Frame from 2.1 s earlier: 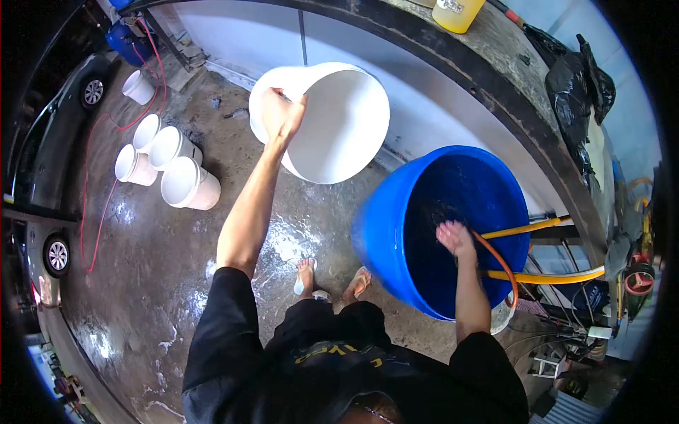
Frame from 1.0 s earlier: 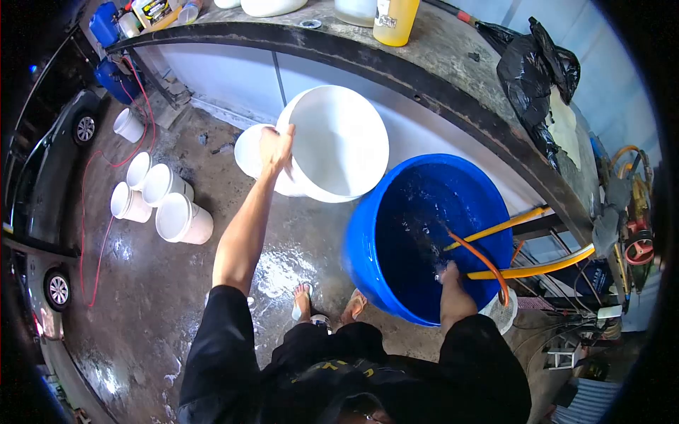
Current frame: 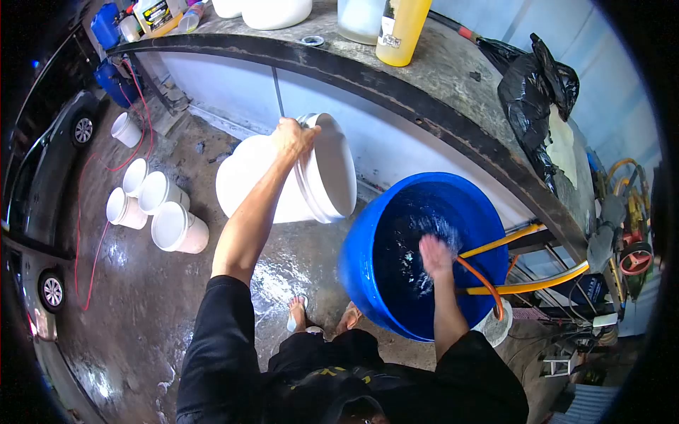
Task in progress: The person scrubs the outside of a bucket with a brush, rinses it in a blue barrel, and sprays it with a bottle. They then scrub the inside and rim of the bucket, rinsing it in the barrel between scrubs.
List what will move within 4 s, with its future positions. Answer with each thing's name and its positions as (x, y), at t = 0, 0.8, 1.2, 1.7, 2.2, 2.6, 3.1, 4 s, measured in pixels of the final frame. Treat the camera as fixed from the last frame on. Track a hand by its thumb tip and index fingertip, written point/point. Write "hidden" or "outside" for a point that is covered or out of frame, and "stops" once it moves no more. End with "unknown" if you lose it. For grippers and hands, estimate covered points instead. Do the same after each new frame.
white plastic bucket: (292, 173) (326, 163) (343, 150) (316, 140) (315, 167) (213, 260) (179, 296) (120, 272)
left hand: (319, 126)/(286, 125) (301, 129)/(279, 128) (306, 136)/(290, 131) (288, 147)/(271, 135) (265, 167)/(248, 157) (157, 253)/(153, 253) (177, 311)/(184, 308) (116, 307)/(122, 288)
right hand: (441, 237)/(430, 234) (441, 243)/(428, 239) (423, 160)/(401, 153) (445, 258)/(435, 259) (378, 154)/(395, 138) (268, 229)/(267, 231) (147, 288)/(150, 255) (144, 265)/(132, 242)

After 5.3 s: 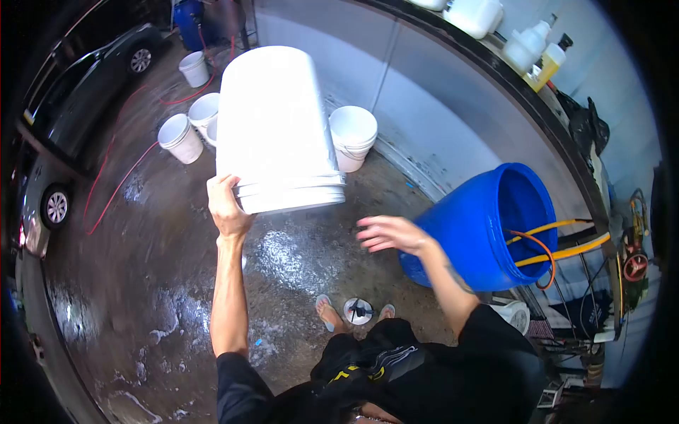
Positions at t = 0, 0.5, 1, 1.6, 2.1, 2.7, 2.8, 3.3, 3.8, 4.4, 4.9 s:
white plastic bucket: (276, 132) (427, 134) (464, 135) (465, 124) (458, 120) (413, 105) (426, 107) (424, 151) (429, 136) (453, 130) (442, 116)
left hand: (251, 185)/(236, 176) (384, 140)/(381, 130) (436, 133)/(442, 126) (432, 129)/(439, 121) (423, 140)/(418, 132) (347, 141)/(329, 145) (359, 151)/(347, 155) (370, 167)/(377, 159) (377, 170)/(386, 155) (409, 140)/(416, 132) (391, 139)/(404, 128)
right hand: (375, 223)/(365, 219) (507, 233)/(503, 235) (509, 184)/(497, 184) (501, 209)/(496, 210) (516, 170)/(504, 169) (444, 149)/(452, 125) (427, 151)/(435, 129) (432, 196)/(428, 166) (495, 231)/(487, 232) (519, 163)/(506, 161) (503, 207)/(496, 204)

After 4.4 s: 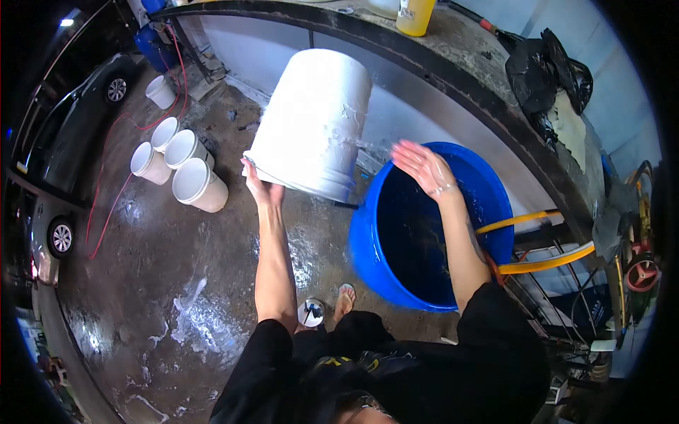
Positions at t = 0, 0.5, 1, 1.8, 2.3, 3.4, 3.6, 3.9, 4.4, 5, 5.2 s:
white plastic bucket: (311, 125) (293, 114) (268, 135) (116, 218) (109, 272) (201, 313) (221, 310) (220, 291) (287, 261) (305, 183) (301, 121)
left hand: (242, 158)/(259, 144) (224, 163)/(241, 145) (206, 168)/(222, 154) (104, 327)/(98, 302) (118, 370)/(111, 351) (163, 342)/(184, 344) (180, 341)/(199, 342) (182, 369)/(190, 355) (158, 325)/(166, 324) (196, 329)/(202, 333) (175, 293)/(182, 297)
right hand: (419, 145)/(402, 145) (440, 199)/(430, 196) (253, 200)/(242, 164) (150, 313)/(131, 303) (151, 363)/(134, 359) (217, 385)/(222, 361) (221, 380)/(231, 361) (223, 339)/(236, 331) (282, 287)/(277, 282) (297, 184)/(297, 185) (290, 129)/(290, 132)

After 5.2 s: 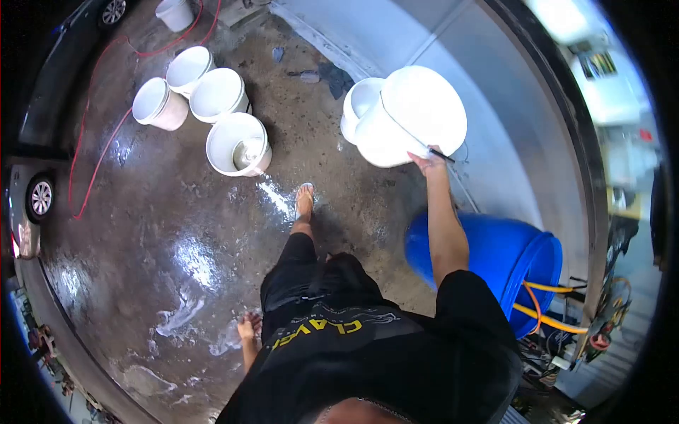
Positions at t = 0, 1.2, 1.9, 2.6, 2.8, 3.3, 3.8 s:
white plastic bucket: (414, 114) (377, 106) stops
left hand: (245, 309)/(251, 310) (212, 266)/(217, 270) (178, 238)/(181, 241) (222, 156)/(222, 161) (222, 161)/(220, 163) (223, 159)/(218, 154) (199, 177)/(204, 174)
right hand: (429, 143)/(420, 139) (356, 212)/(354, 212) (318, 280)/(318, 282) (282, 306)/(287, 309) (273, 311)/(279, 312) (267, 308)/(271, 310) (280, 344)/(281, 343)

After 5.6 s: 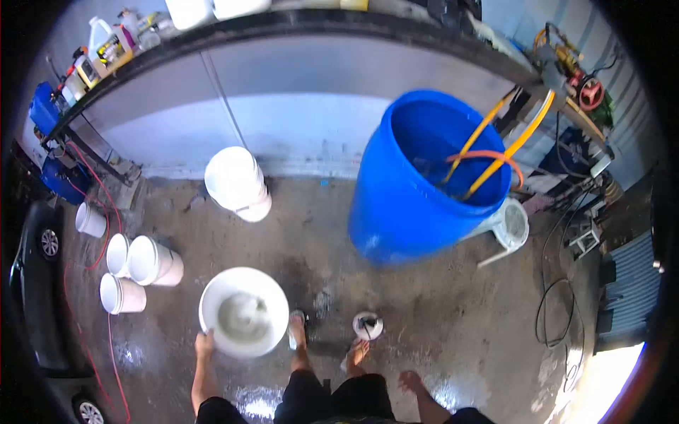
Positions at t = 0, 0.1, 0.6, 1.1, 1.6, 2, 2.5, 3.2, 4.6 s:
white plastic bucket: (244, 312) (267, 301) (300, 279) (302, 296) stops
small white pail with brushes: (367, 325) (367, 325) (367, 325) (364, 320) (346, 316) (314, 241) (323, 168) (320, 159) (326, 174)
left hand: (213, 327)/(208, 333) (234, 315)/(230, 323) (282, 298)/(285, 304) (295, 344)/(293, 344) (337, 338)/(338, 334) (306, 280)/(306, 275) (322, 204)/(321, 197) (322, 189)/(319, 186) (332, 203)/(333, 207)
right hand: (401, 372)/(400, 370) (408, 360)/(405, 361) (384, 342)/(386, 343) (374, 332)/(374, 332) (370, 319)/(372, 321) (456, 177)/(440, 173) (435, 177)/(438, 184) (428, 169)/(424, 178) outside

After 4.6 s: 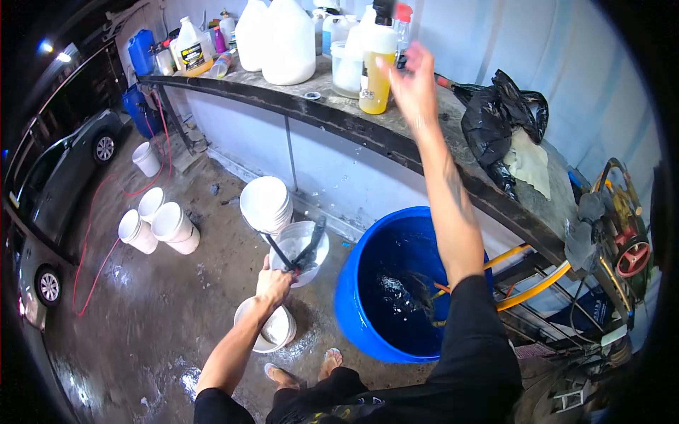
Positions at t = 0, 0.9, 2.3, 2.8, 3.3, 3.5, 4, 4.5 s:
white plastic bucket: (269, 326) (269, 326) (269, 326) (269, 326) (269, 326) (269, 326) (265, 316) (259, 314)
small white pail with brushes: (298, 252) (202, 410) (254, 395) stops
spray bottle of yellow liquid: (377, 70) (265, 288) (286, 381) (298, 360) (295, 363) (300, 364) (309, 362) (304, 363)
left hand: (288, 277)/(291, 280) (214, 421)/(214, 423) (263, 404)/(263, 404) (263, 406)/(264, 407) (251, 370)/(247, 363) (257, 350)/(254, 344) (263, 322)/(261, 323) (239, 318)/(238, 324)
right hand: (384, 61)/(408, 49) (235, 281)/(229, 254) (272, 376)/(270, 373) (275, 348)/(276, 346) (272, 348)/(275, 344) (278, 349)/(281, 346) (296, 351)/(297, 347) (291, 353)/(292, 347)

